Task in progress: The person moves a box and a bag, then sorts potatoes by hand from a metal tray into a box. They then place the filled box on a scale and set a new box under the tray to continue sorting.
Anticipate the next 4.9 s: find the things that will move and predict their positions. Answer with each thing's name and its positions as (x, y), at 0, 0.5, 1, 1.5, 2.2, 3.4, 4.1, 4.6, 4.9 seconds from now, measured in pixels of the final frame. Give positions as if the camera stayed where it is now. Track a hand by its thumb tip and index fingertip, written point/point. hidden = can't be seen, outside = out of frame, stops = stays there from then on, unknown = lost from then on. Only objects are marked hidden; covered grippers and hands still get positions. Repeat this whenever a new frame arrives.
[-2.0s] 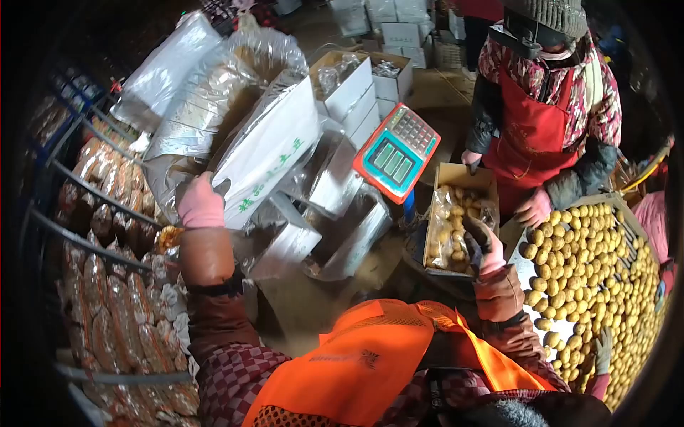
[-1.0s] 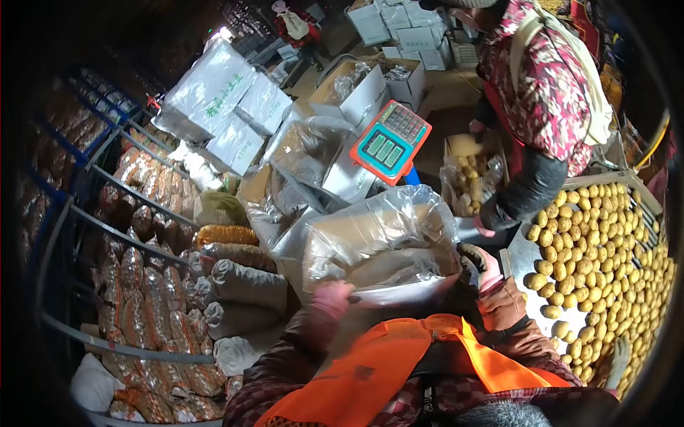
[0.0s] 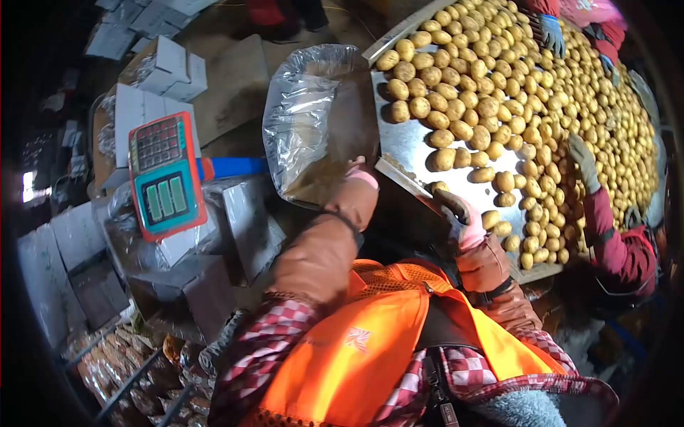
white cardboard box with plastic liner: (321, 126) (329, 129) (339, 133) (348, 137) (330, 141) (333, 139) (330, 139) (346, 140) (358, 124)
right hand: (441, 210)/(440, 195) (451, 202)/(452, 184) (498, 198)/(500, 183) (499, 144)/(512, 129) (476, 67)/(489, 58) (482, 151)/(488, 137) (405, 143)/(418, 117) (496, 167)/(496, 150) (514, 180)/(510, 169)

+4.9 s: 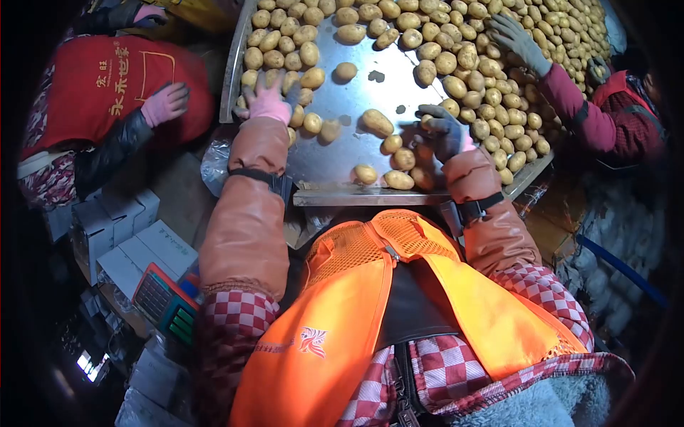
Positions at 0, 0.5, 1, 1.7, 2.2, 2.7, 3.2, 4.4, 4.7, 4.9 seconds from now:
handful of potatoes: hidden hidden (442, 146) (445, 148) (428, 185) (471, 184) hidden hidden hidden hidden
left hand: (295, 94)/(281, 72) (325, 166)/(314, 148) (414, 150)/(411, 135) (321, 166)/(326, 149) (383, 166)/(370, 150) (364, 134)/(362, 115) (447, 167)/(435, 152) (361, 100)/(343, 77) (388, 171)/(390, 146) (375, 175)/(373, 155)
right hand: (428, 120)/(420, 108) (419, 162)/(419, 145) (453, 149)/(442, 138) (459, 188)/(460, 190) (430, 169)/(418, 171) (483, 169)/(463, 167) (522, 231)/(526, 224) (580, 228)/(576, 219) (510, 176)/(504, 165) (458, 162)/(453, 138)

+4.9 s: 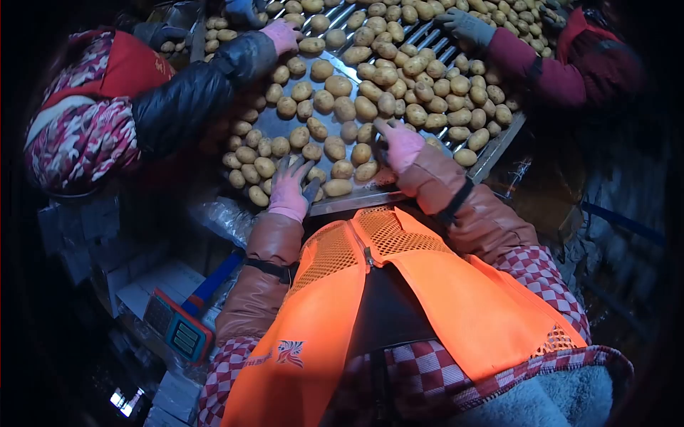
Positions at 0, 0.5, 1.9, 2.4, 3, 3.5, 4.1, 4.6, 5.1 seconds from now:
handful of potatoes: hidden hidden (382, 132) (400, 147) (492, 246) hidden hidden hidden hidden
left hand: (315, 180)/(310, 162) (367, 156)/(371, 133) (311, 108)/(309, 103) (393, 155)/(379, 126) (324, 130)/(319, 105) (271, 175)/(270, 162) (262, 164)/(255, 151) (302, 161)/(293, 142) (284, 182)/(273, 161)
right hand: (388, 149)/(378, 126) (377, 137)/(374, 124) (392, 122)/(376, 112) (414, 139)/(398, 130) (523, 238)/(523, 234) (360, 123)/(359, 94) (363, 146)/(363, 113) (346, 94)/(343, 75) (298, 168)/(286, 153)

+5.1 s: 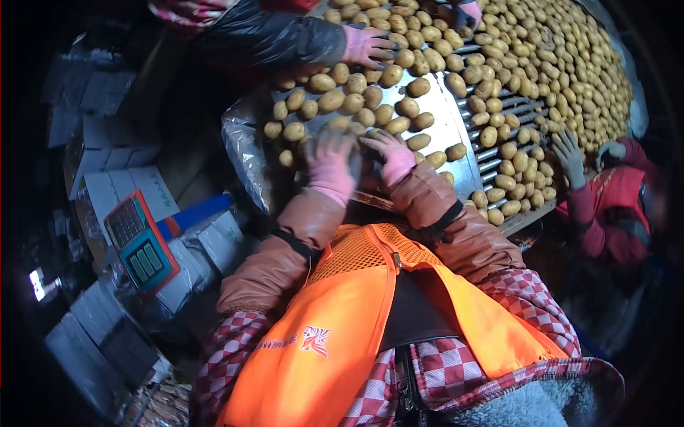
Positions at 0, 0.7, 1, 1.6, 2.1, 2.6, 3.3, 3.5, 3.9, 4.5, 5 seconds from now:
handful of potatoes: hidden hidden hidden (431, 149) (479, 203) (444, 184) (453, 203) (471, 231) (475, 297) hidden hidden
left hand: (350, 161)/(351, 135) (363, 89)/(358, 72) (312, 104)/(320, 90) (416, 150)/(424, 134) (321, 112)/(328, 98) (340, 117)/(338, 104) (431, 162)/(431, 141) (430, 150)/(437, 133) (423, 135)/(419, 97) (342, 148)/(336, 120) (375, 125)/(386, 107)
right hand: (372, 156)/(368, 136) (418, 181)/(421, 162) (439, 123)/(441, 109) (450, 147)/(432, 134) (494, 182)/(479, 175) (469, 160)/(434, 158) (483, 184)/(455, 168) (495, 230)/(479, 213) (510, 287)/(512, 283) (441, 156)/(437, 156) (519, 155)/(529, 145)

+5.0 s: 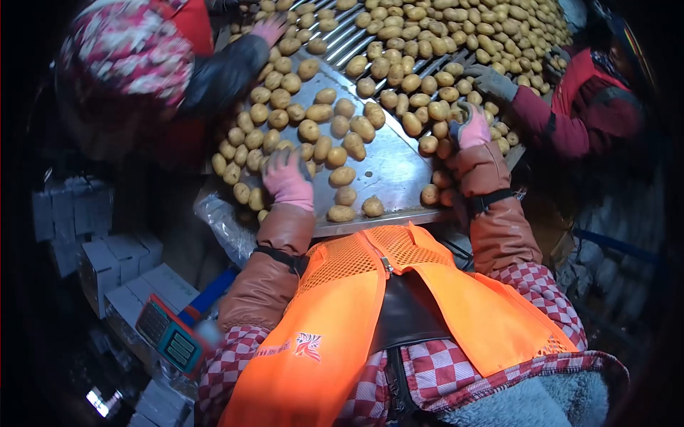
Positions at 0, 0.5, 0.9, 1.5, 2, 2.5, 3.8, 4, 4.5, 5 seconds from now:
handful of potatoes: hidden hidden hidden (419, 137) (505, 246) hidden hidden hidden hidden hidden
handful of potatoes: hidden hidden hidden hidden hidden hidden (466, 144) (421, 138) (473, 147) (501, 270)
pair of potatoes: hidden hidden hidden hidden hidden hidden (340, 180) (393, 176) (400, 147) hidden
left hand: (302, 167)/(304, 148) (346, 135)/(347, 129) (340, 135)/(336, 120) (390, 129)/(379, 109) (388, 189)/(407, 170) (392, 180)/(401, 162) (349, 170)/(349, 152) (410, 180)/(400, 166) (412, 149)/(403, 146) (531, 238)/(522, 230)
right hand: (454, 120)/(461, 104) (400, 144)/(397, 132) (383, 109)/(379, 90) (426, 128)/(405, 128) (507, 237)/(499, 223) (431, 176)/(436, 158) (466, 134)/(459, 121) (419, 137)/(418, 126) (482, 138)/(469, 131) (522, 277)/(513, 270)

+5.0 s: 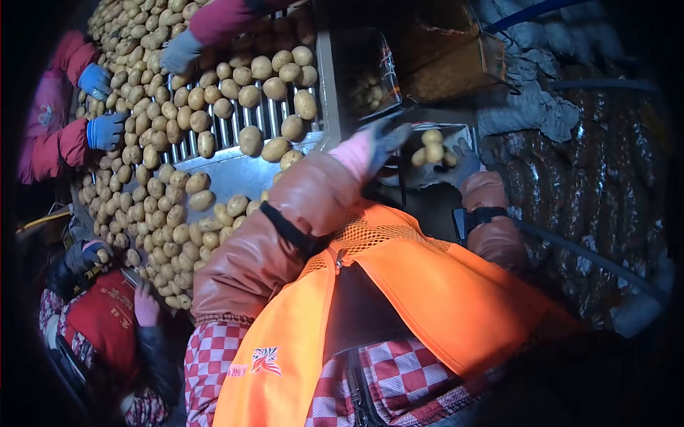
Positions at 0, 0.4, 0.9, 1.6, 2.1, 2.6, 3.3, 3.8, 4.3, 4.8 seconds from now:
yellow potato: hidden hidden hidden hidden hidden (206, 269) (333, 155) hidden hidden hidden
left hand: (409, 131)/(399, 121) (227, 238)/(204, 223) (196, 271)/(180, 267) (223, 280)/(205, 266) (218, 284)/(208, 270) (208, 269)/(201, 266) (210, 214)/(186, 210) (222, 237)/(200, 231) (199, 280)/(185, 285) (207, 257)/(189, 249)
right hand: (460, 140)/(447, 138) (325, 128)/(320, 121) (242, 214)/(225, 196) (187, 177)/(175, 159) (206, 252)/(189, 248) (223, 223)/(212, 204) (325, 135)/(310, 136) (249, 147)/(245, 139) (206, 243)/(182, 228) (224, 222)/(215, 204)

